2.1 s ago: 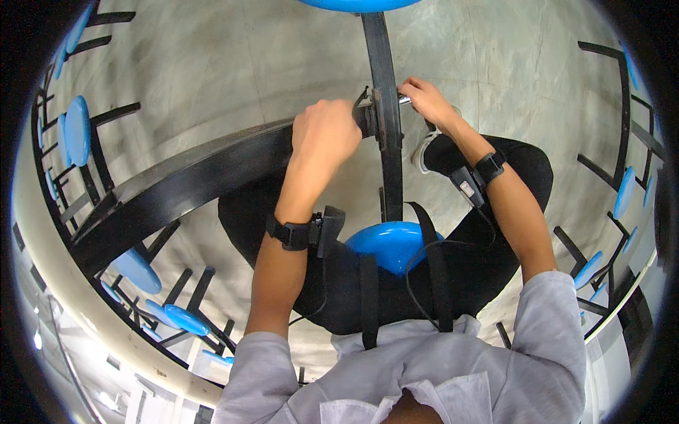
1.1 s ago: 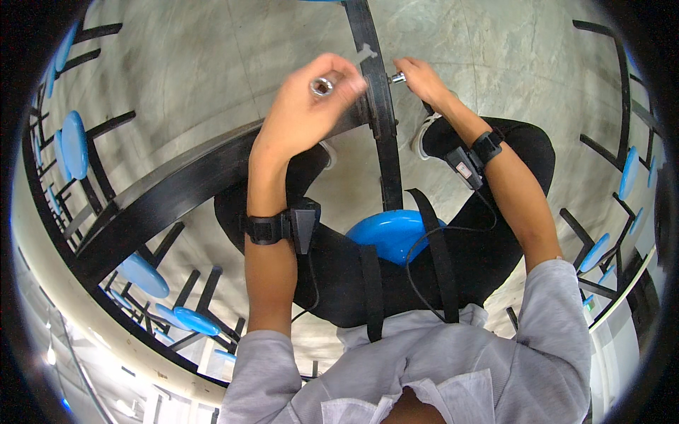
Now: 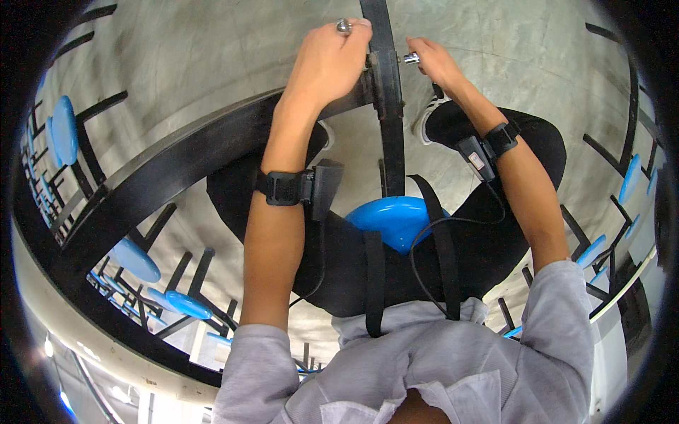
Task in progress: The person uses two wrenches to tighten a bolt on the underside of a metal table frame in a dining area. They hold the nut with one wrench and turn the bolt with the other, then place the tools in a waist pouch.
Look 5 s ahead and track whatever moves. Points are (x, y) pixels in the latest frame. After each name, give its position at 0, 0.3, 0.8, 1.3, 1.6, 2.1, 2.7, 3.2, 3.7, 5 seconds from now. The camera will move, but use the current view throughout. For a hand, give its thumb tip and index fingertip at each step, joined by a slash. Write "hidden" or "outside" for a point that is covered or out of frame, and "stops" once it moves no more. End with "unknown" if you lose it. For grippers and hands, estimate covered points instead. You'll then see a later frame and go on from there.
ratchet wrench with black handle: (431, 77) (433, 79) (422, 78) (414, 67) (418, 66) (417, 98) (410, 75) (408, 71) (412, 83) (405, 71)
chrome double-ended socket wrench: (352, 40) (348, 41) (354, 45) (360, 49) (365, 47) (372, 55) (367, 54) (368, 53) (362, 51) (355, 38)
left hand: (368, 24)/(357, 42) (354, 24)/(345, 45) (364, 30)/(355, 49) (376, 32)/(369, 50) (377, 31)/(370, 52) (385, 40)/(372, 57) (383, 39)/(371, 57) (381, 37)/(371, 56) (376, 36)/(368, 54) (372, 25)/(363, 47)
right hand: (411, 39)/(413, 52) (411, 39)/(414, 53) (413, 40)/(410, 57) (415, 45)/(409, 54) (416, 46)/(409, 52) (402, 51)/(401, 61) (404, 48)/(399, 55) (407, 45)/(398, 51) (401, 49)/(400, 54) (402, 46)/(397, 49)

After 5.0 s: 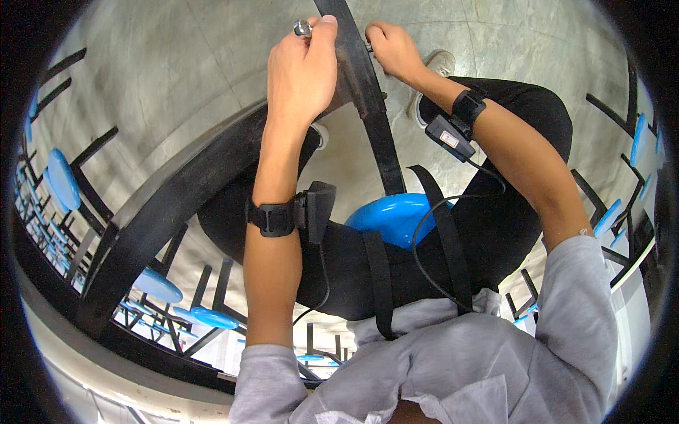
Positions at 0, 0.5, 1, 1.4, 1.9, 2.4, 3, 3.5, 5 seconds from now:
ratchet wrench with black handle: (382, 57) (391, 74) (375, 55) (374, 53) (379, 54) (379, 56) (390, 52) (405, 98) (397, 33)
chrome double-ended socket wrench: (312, 38) (310, 45) (318, 61) (321, 59) (319, 58) (321, 59) (329, 53) (322, 52) (400, 99)
left hand: (325, 21)/(324, 45) (344, 31)/(324, 57) (353, 51)/(330, 71) (354, 48)/(329, 67) (353, 49)/(327, 68) (354, 48)/(329, 67) (358, 44)/(334, 62) (357, 47)/(331, 61) (387, 93)/(384, 89)
right hand: (374, 31)/(369, 35) (365, 39)/(365, 46) (369, 31)/(367, 35) (368, 27)/(366, 35) (381, 34)/(369, 43) (387, 38)/(373, 51) (369, 47)/(379, 53) (367, 39)/(378, 64) (395, 9)/(371, 17)

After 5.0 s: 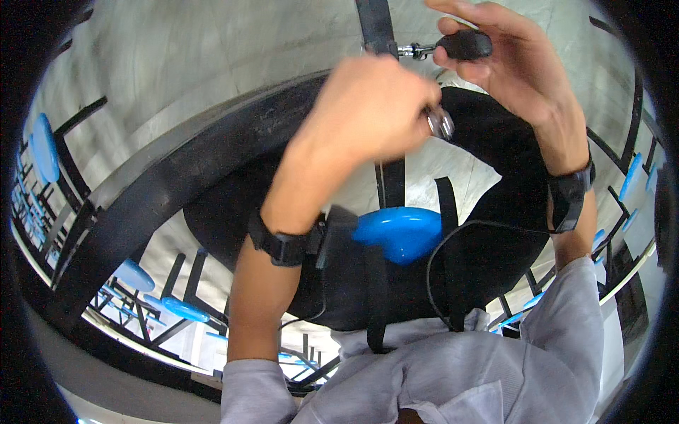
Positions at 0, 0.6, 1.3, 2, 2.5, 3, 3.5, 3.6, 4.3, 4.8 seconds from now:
ratchet wrench with black handle: (451, 47) (442, 48) (439, 49) (439, 52) (437, 45) (437, 41) (432, 39) (432, 49) stops
chrome double-ended socket wrench: (430, 114) (336, 40) (342, 22) (366, 36) (354, 58) (340, 37) (355, 45) (351, 42) (328, 8) (339, 7)
left hand: (417, 105)/(414, 100) (368, 14)/(347, 55) outside/(366, 33) (402, 23)/(385, 46) (382, 33)/(372, 46) (357, 8)/(354, 46) (371, 20)/(361, 54) (371, 8)/(358, 46) outside/(339, 21) outside/(350, 12)
right hand: (460, 22)/(423, 21) (455, 33)/(422, 47) (447, 31)/(411, 40) (428, 25)/(407, 37) (435, 15)/(409, 33) (438, 8)/(407, 23) (425, 13)/(397, 31) (427, 13)/(400, 31) (434, 23)/(407, 41) (432, 22)/(405, 38)

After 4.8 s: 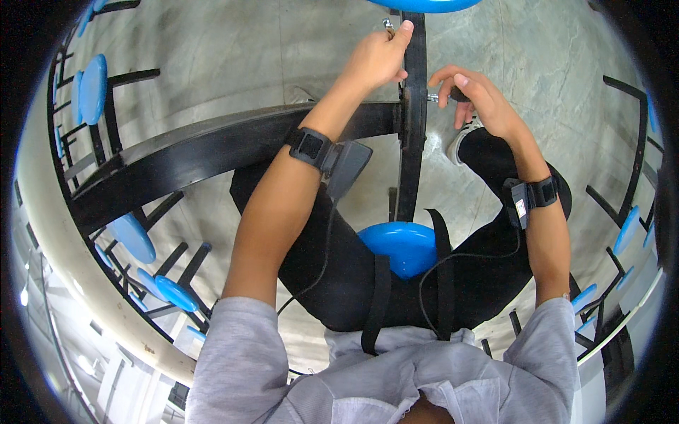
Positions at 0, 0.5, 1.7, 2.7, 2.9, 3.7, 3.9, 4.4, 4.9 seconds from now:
ratchet wrench with black handle: (454, 95) (455, 94) (454, 62) (453, 68) (450, 66) (450, 62) (460, 82) (473, 107) (453, 66)
chrome double-ended socket wrench: (395, 53) (404, 53) (403, 55) (414, 60) (408, 58) (409, 55) (409, 53) (406, 53) (398, 54)
left hand: (412, 27)/(401, 59) (423, 29)/(413, 56) (428, 39)/(411, 65) (434, 42)/(416, 67) (433, 42)/(415, 68) (432, 38)/(416, 66) (427, 39)/(414, 66) (423, 38)/(411, 66) (419, 41)/(407, 64)
right hand: (458, 76)/(437, 86) (459, 76)/(440, 85) (460, 7)/(455, 28) (469, 14)/(453, 25) (465, 15)/(454, 27) (463, 29)/(450, 47) (462, 65)/(465, 83) (461, 98)/(467, 102) (456, 18)/(456, 28)

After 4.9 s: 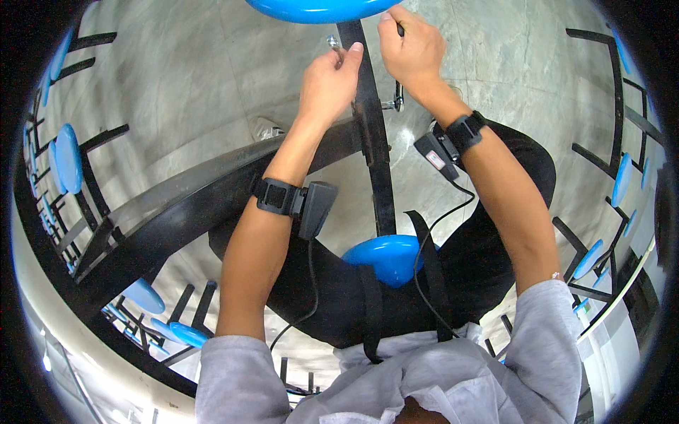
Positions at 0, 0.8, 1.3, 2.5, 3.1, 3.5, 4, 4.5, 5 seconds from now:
ratchet wrench with black handle: (400, 66) (412, 103) (400, 60) (398, 64) (402, 91) (410, 71) (395, 58) (393, 55) (401, 73)
right hand: (390, 13)/(395, 23) (415, 70)/(416, 100) (389, 3)/(391, 16) (375, 27)/(382, 44) (383, 79)/(389, 96) (390, 69)/(389, 89) (381, 67)/(378, 78) (386, 62)/(386, 71) (384, 70)/(388, 89)

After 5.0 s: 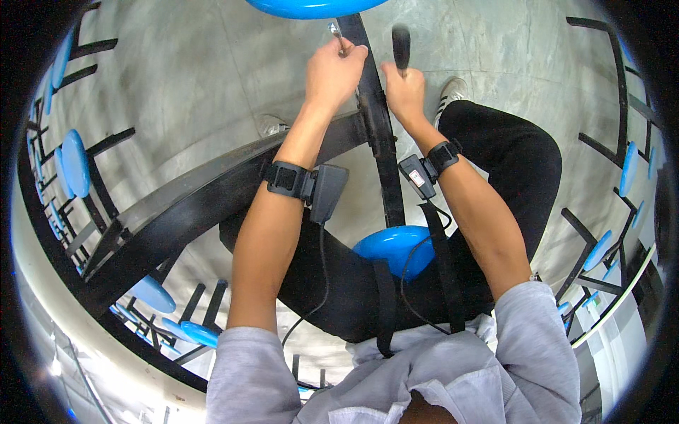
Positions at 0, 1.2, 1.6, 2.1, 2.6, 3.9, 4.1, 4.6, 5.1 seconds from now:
ratchet wrench with black handle: (402, 68) (414, 58) (413, 125) (399, 126) (401, 103) (403, 122) (397, 115) (443, 112) (431, 173)
chrome double-ended socket wrench: (344, 55) (349, 60) (339, 63) (335, 67) (336, 60) (342, 64) (332, 62) (309, 47) (285, 72)
left hand: (362, 52)/(354, 61) (348, 36)/(349, 56) (344, 40)/(343, 59) (341, 41)/(341, 61) (354, 42)/(350, 57) (360, 59)/(350, 68) (358, 59)/(347, 74) (302, 30)/(308, 48) (295, 59)/(313, 72)
right hand: (385, 65)/(390, 84) (391, 60)/(404, 82) (413, 122)/(398, 117) (400, 92)/(391, 103) (388, 87)/(390, 92) (391, 85)/(392, 102) (387, 82)/(387, 100) (426, 74)/(422, 83) (450, 124)/(443, 133)

